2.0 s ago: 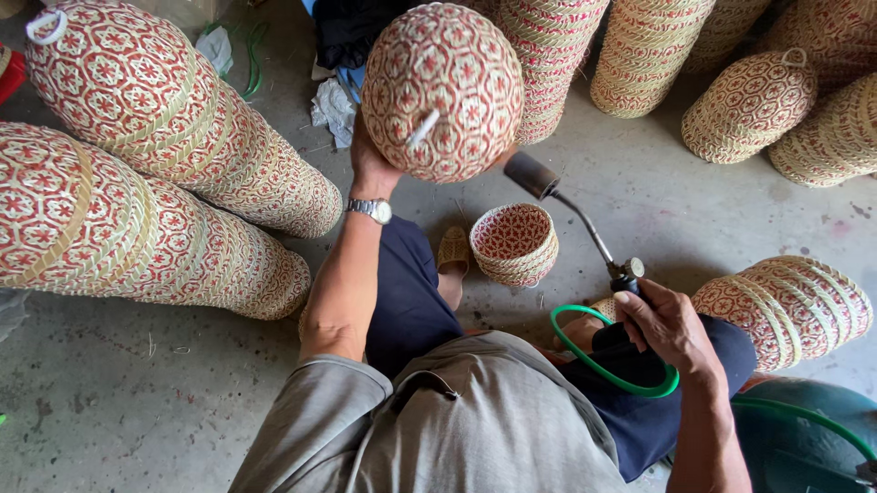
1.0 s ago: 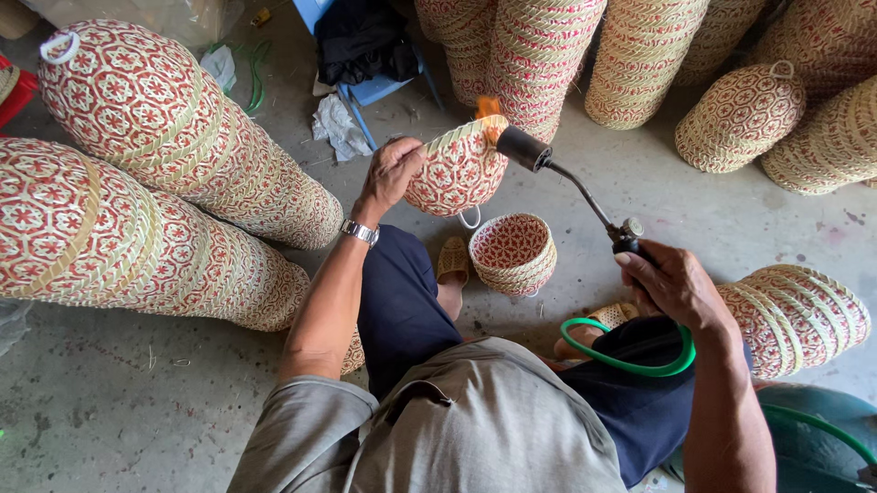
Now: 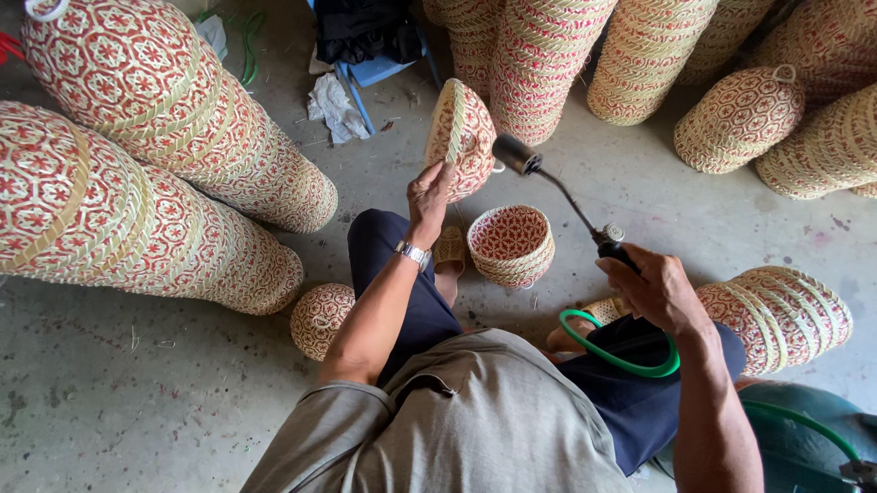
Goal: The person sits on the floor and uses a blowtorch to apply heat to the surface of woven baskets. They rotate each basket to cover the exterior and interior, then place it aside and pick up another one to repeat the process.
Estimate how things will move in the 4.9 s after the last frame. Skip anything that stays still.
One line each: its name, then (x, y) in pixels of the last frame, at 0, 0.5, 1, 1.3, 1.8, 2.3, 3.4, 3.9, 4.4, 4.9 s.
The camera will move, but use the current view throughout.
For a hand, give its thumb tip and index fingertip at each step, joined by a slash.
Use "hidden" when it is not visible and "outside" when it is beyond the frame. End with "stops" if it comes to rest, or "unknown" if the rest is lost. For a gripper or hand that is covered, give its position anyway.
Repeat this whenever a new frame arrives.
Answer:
blowtorch with green hose: (589, 227) (581, 235) (595, 242) (611, 237) (628, 221) (611, 226) (588, 175) (627, 205) (647, 187) (701, 177)
red-patterned woven basket with loop: (460, 140) (456, 155) (454, 132) (459, 128) (459, 134) (459, 125) (507, 140) (495, 147) (537, 164) (591, 214)
left hand: (448, 169)/(452, 160) (420, 164)/(428, 153) (400, 161)/(411, 149) (391, 152)/(400, 137) (393, 131)/(402, 119) (425, 144)/(430, 132) (490, 219)/(498, 209) (475, 223)/(476, 220) (540, 275)/(545, 235) (463, 180)/(462, 172)
right hand: (603, 261)/(610, 272) (590, 274)/(596, 277) (609, 277)/(612, 296) (625, 275)/(629, 301) (640, 259)/(642, 283) (620, 268)/(623, 290) (594, 215)/(599, 230) (621, 238)/(632, 262) (603, 222)/(617, 235) (662, 228)/(677, 235)

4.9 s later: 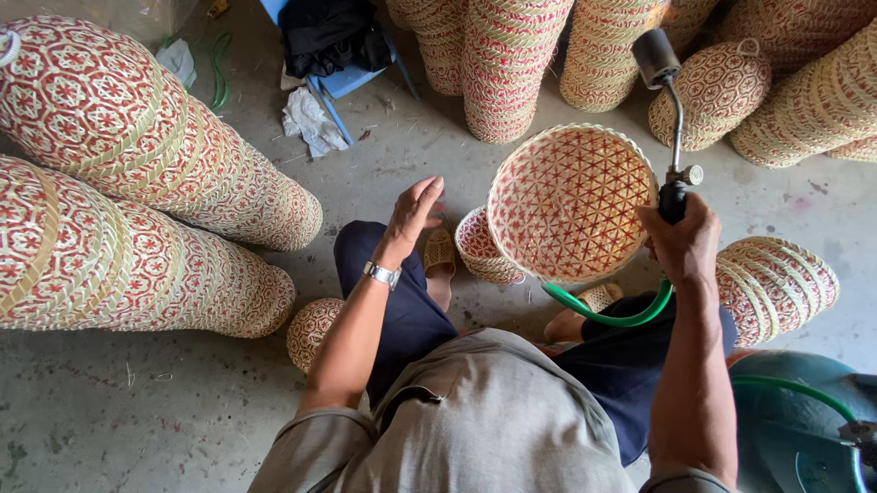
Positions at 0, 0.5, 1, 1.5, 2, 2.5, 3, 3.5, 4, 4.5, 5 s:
blowtorch with green hose: (676, 156) (620, 159) (560, 225) (552, 212) (533, 211) (561, 232) (579, 212) (585, 205) (598, 211) (612, 240) (617, 237)
red-patterned woven basket with loop: (571, 203) (548, 239) (516, 185) (502, 178) (492, 153) (441, 131) (451, 136) (475, 163) (480, 159) (439, 150) (427, 148)
left hand: (440, 182)/(440, 173) (494, 202)/(502, 196) (462, 210)/(466, 201) (457, 208)/(462, 200) (459, 211)/(440, 187) (420, 194)/(396, 180) (417, 193)/(398, 176) (422, 192)/(417, 170) (428, 186)/(424, 167) (385, 115)/(386, 103) (405, 138)/(411, 132)
right hand: (642, 211)/(658, 216) (614, 210)/(631, 206) (576, 258)/(582, 252) (566, 245)/(579, 248) (547, 244)/(562, 248) (569, 275)/(573, 275) (584, 253)/(593, 265) (592, 242)/(600, 257) (600, 251)/(609, 266) (633, 277)/(632, 300) (637, 274)/(637, 299)

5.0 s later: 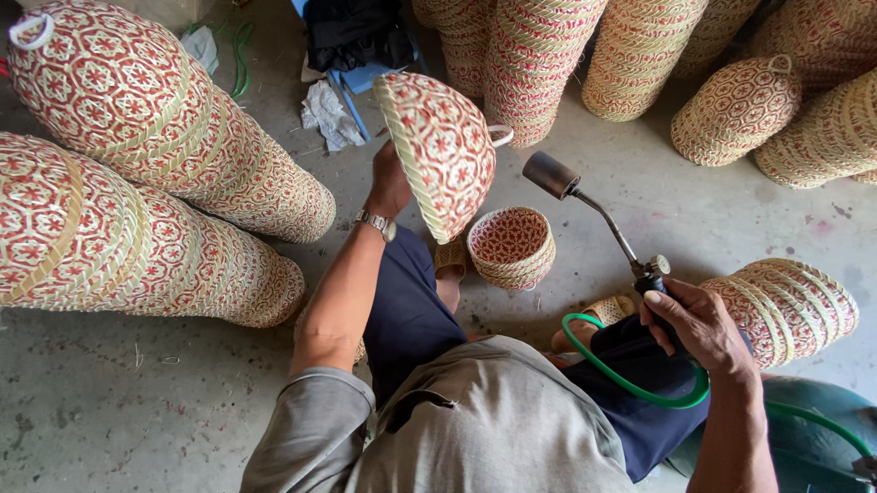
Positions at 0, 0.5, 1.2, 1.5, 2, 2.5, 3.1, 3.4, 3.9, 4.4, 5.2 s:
blowtorch with green hose: (629, 253) (627, 232) (654, 285) (672, 291) (681, 301) (675, 299) (659, 305) (665, 288) (708, 265) (709, 249) (586, 233)
red-patterned woven basket with loop: (438, 151) (422, 107) (270, 296) (250, 311) (318, 310) (314, 305) (313, 302) (317, 327) stops
red-patterned woven basket with loop: (510, 240) (510, 240) (510, 240) (510, 240) (510, 240) (510, 240) (510, 240) (510, 240) (500, 214) (502, 246) (497, 260)
left hand: (418, 141)/(424, 134) (404, 173)/(401, 164) (234, 339)/(205, 322) (248, 347)/(198, 343) (333, 349)/(310, 322) (325, 308)/(311, 287) (299, 312)/(291, 297) (303, 281)/(281, 272) (524, 220)/(521, 195) (517, 262)/(514, 259) (529, 270)/(527, 275)
right hand: (647, 292)/(646, 316) (636, 270)/(632, 288) (648, 260)/(643, 260) (659, 259)/(656, 262) (650, 259)/(642, 266) (635, 260)/(618, 274) (625, 272)/(614, 282) (661, 292)/(658, 296) (691, 297)/(687, 295) (683, 280)/(682, 273) (548, 260)/(579, 265)

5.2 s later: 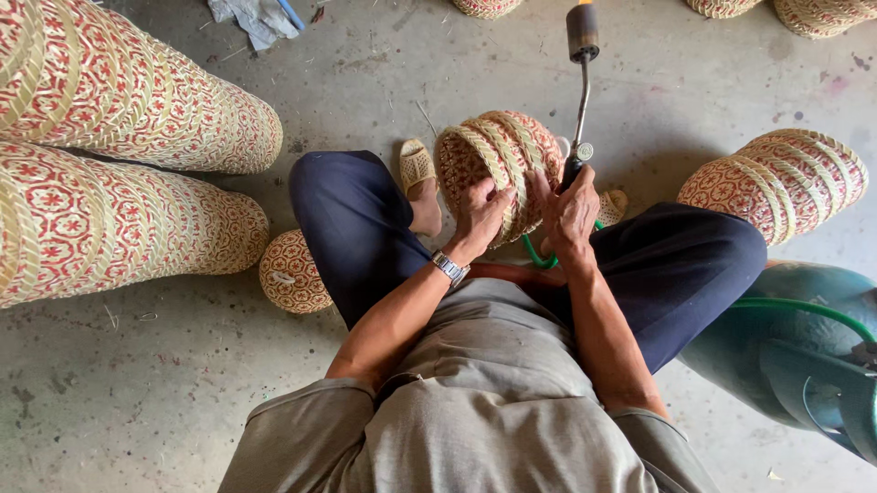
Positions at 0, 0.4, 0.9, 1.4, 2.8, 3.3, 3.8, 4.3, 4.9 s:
blowtorch with green hose: (578, 137) (599, 154) (555, 146) (571, 152) (568, 194) (556, 206) (584, 187) (560, 181) (579, 192)
red-patterned woven basket with loop: (477, 181) (467, 164) (467, 193) (474, 202) (362, 98) (366, 57) (372, 77) (411, 85) (389, 56)
red-patterned woven bowl basket: (536, 157) (537, 182) (465, 181) stops
nested red-patterned woven baskets: (510, 168) (495, 165) (507, 179) (516, 170) (382, 209) stops
left hand: (512, 190)/(511, 195) (480, 186)/(484, 186) (496, 192)/(500, 193) (495, 201)/(493, 210) (242, 87)/(276, 83) (274, 93)/(297, 64) (261, 63)/(283, 80) (369, 105)/(381, 106) (312, 90)/(329, 71)
right hand: (533, 175)/(571, 176) (555, 188)/(584, 198) (507, 195)/(557, 178) (540, 193)/(573, 191) (585, 242)/(596, 258) (573, 251)/(583, 263) (605, 228)/(613, 251) (579, 225)/(592, 226) (596, 236)/(607, 253)

